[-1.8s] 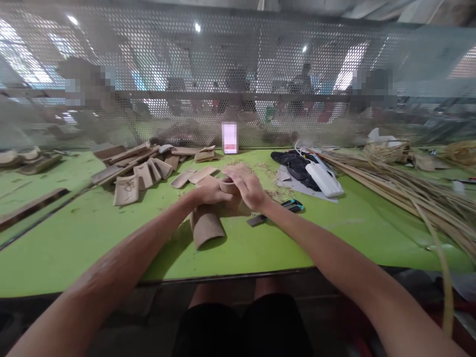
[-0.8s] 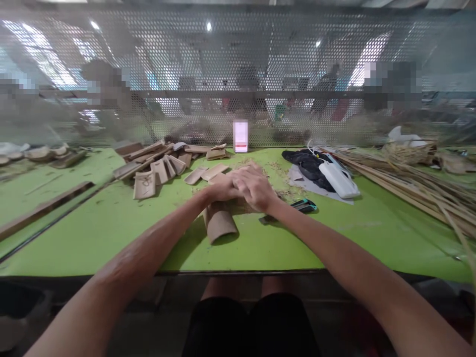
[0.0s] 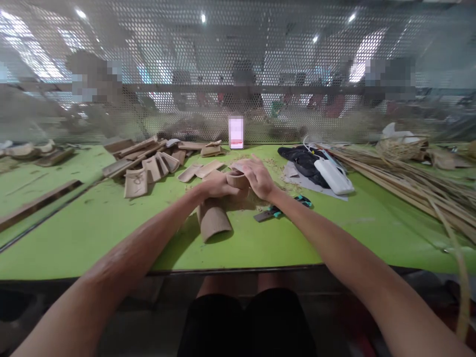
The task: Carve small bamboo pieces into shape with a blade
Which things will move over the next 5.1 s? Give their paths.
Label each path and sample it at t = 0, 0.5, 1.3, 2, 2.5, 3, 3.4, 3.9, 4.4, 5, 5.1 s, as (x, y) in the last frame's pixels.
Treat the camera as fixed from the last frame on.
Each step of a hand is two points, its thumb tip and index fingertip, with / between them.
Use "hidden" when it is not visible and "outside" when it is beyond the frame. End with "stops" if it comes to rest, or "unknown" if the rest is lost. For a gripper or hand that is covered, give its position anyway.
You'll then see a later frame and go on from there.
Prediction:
short curved bamboo piece: (237, 182) (237, 183) (238, 183) (236, 181) (233, 185) (238, 182) (238, 182) (237, 181) (235, 173) (238, 177) (238, 177)
small folded sandpaper: (236, 172) (234, 172) (237, 171) (233, 170) (229, 177) (241, 166) (255, 159) (258, 165) (263, 165) stops
right hand: (241, 165)/(229, 169) (239, 167)/(226, 171) (243, 165)/(230, 161) (239, 168)/(226, 171) (231, 176)/(217, 175) (243, 167)/(231, 169) (258, 157)/(246, 159) (250, 163)/(245, 159) (256, 160)/(251, 164) (253, 159)/(250, 169) (253, 159)/(250, 168)

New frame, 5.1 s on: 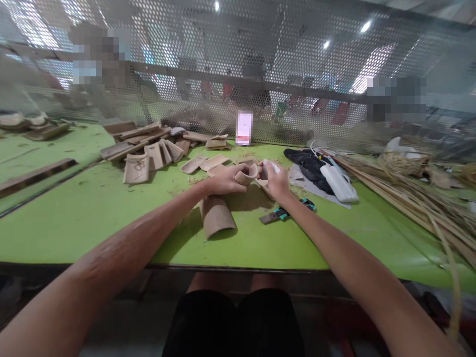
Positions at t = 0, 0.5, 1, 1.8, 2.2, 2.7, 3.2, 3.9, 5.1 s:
short curved bamboo piece: (246, 175) (245, 172) (246, 173) (240, 166) (245, 172) (248, 173) (243, 170) (241, 174) (242, 173)
left hand: (247, 189)/(252, 177) (245, 185)/(248, 173) (251, 190)/(251, 170) (249, 178)/(241, 161) (249, 186)/(244, 169) (250, 189)/(249, 167) (240, 165)/(238, 165) (244, 161)/(243, 165) (243, 162)/(238, 158)
right hand: (264, 158)/(258, 167) (263, 158)/(258, 167) (260, 161)/(255, 165) (263, 161)/(261, 170) (263, 162)/(260, 169) (260, 167)/(257, 168) (258, 169)/(256, 169) (253, 174)/(253, 173) (252, 174)/(254, 172)

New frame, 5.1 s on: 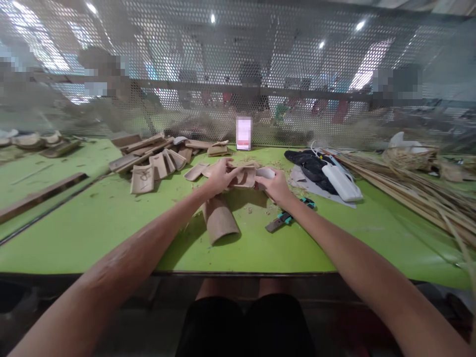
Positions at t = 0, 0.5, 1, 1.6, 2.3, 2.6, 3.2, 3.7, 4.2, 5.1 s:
short curved bamboo piece: (243, 178) (245, 178) (244, 176) (225, 188) (214, 197) (208, 199) stops
small folded sandpaper: (266, 173) (265, 173) (268, 169) (263, 172) (230, 196) (220, 191) (218, 192) (226, 198) hidden hidden
left hand: (243, 167)/(238, 163) (249, 189)/(250, 168) (245, 185)/(246, 171) (237, 201)/(234, 183) (224, 206)/(220, 191) (222, 209)/(222, 187) (219, 214)/(221, 191) (219, 211)/(218, 192) stops
right hand: (252, 177)/(255, 175) (253, 176)/(255, 175) (260, 166)/(259, 166) (255, 168)/(259, 172) (226, 207)/(212, 201) (225, 203)/(214, 199) (222, 204)/(214, 203) (222, 203)/(221, 209) (222, 199)/(210, 190) (219, 198)/(210, 190)

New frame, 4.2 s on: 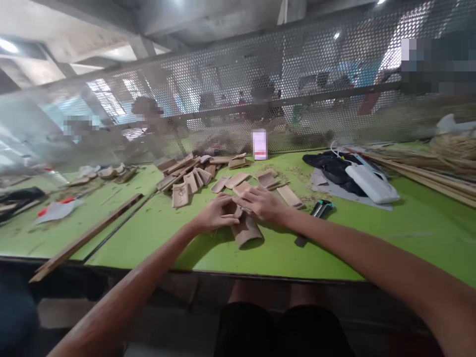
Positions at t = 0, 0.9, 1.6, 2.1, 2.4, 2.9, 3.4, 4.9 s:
short curved bamboo piece: (231, 210) (231, 210) (236, 205) (238, 198) stops
left hand: (242, 221)/(240, 204) (241, 220)/(238, 204) (244, 219)/(240, 200) (248, 214)/(244, 190) (248, 213)/(244, 191) (245, 210)/(241, 188) (247, 211)/(241, 191) (247, 211)/(240, 191)
right hand: (243, 209)/(232, 202) (240, 208)/(233, 202) (244, 213)/(242, 216) (248, 208)/(240, 201) (246, 210)/(246, 213) (244, 205)/(239, 207) (246, 205)/(246, 208) (247, 208)/(243, 211)

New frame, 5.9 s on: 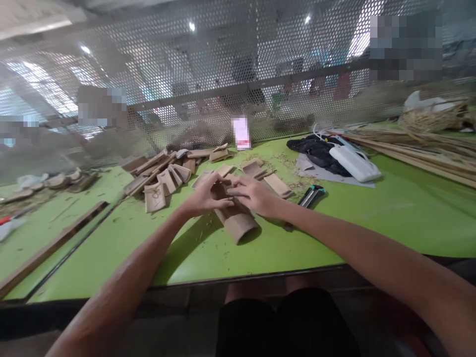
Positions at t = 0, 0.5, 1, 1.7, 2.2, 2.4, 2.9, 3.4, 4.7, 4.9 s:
short curved bamboo piece: (219, 191) (218, 195) (219, 194) (220, 196) (218, 196) (219, 195) (219, 196) (219, 192) (230, 194) (227, 196)
small folded sandpaper: (232, 189) (231, 189) (233, 196) (232, 199) (231, 199) (232, 199) (231, 200) (253, 168) (253, 172) (250, 174)
left hand: (234, 203)/(225, 186) (234, 204)/(226, 188) (233, 207)/(226, 189) (235, 207)/(228, 188) (233, 208)/(228, 189) (233, 207)/(229, 189) (232, 206)/(228, 190) (230, 201)/(225, 189) (238, 206)/(242, 193) (237, 206)/(238, 191)
right hand: (235, 197)/(227, 197) (236, 196)/(225, 194) (235, 201)/(231, 202) (233, 204)/(230, 205) (232, 204)/(229, 207) (234, 203)/(229, 202) (233, 205)/(230, 207) (251, 175)/(246, 177) (252, 177)/(248, 176) (249, 179)/(245, 176)

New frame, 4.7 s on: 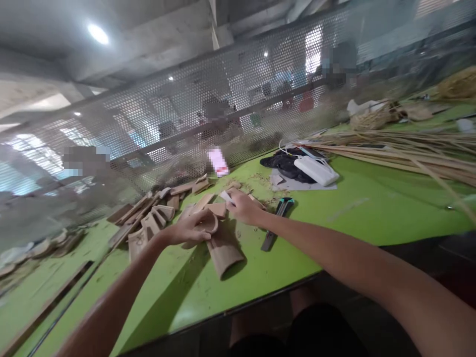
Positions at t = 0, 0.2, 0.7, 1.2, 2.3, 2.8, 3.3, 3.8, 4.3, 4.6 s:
small folded sandpaper: (226, 197) (224, 200) (216, 219) (211, 212) (211, 211) (212, 212) (209, 212) (209, 209) (211, 209) (213, 207)
left hand: (213, 235)/(220, 219) (213, 235)/(215, 219) (218, 225)/(216, 211) (212, 220)/(214, 209) (214, 223)/(211, 212) (214, 226)/(216, 209) (213, 230)/(218, 207) (214, 229)/(218, 207) (219, 229)/(215, 211) (221, 231)/(216, 213)
right hand: (226, 202)/(223, 202) (223, 205)/(221, 202) (217, 225)/(217, 228) (217, 215)/(203, 213) (211, 215)/(210, 218) (213, 216)/(204, 215) (212, 215)/(200, 212) (213, 215)/(200, 212) (212, 212)/(202, 208) (211, 210)/(203, 206)

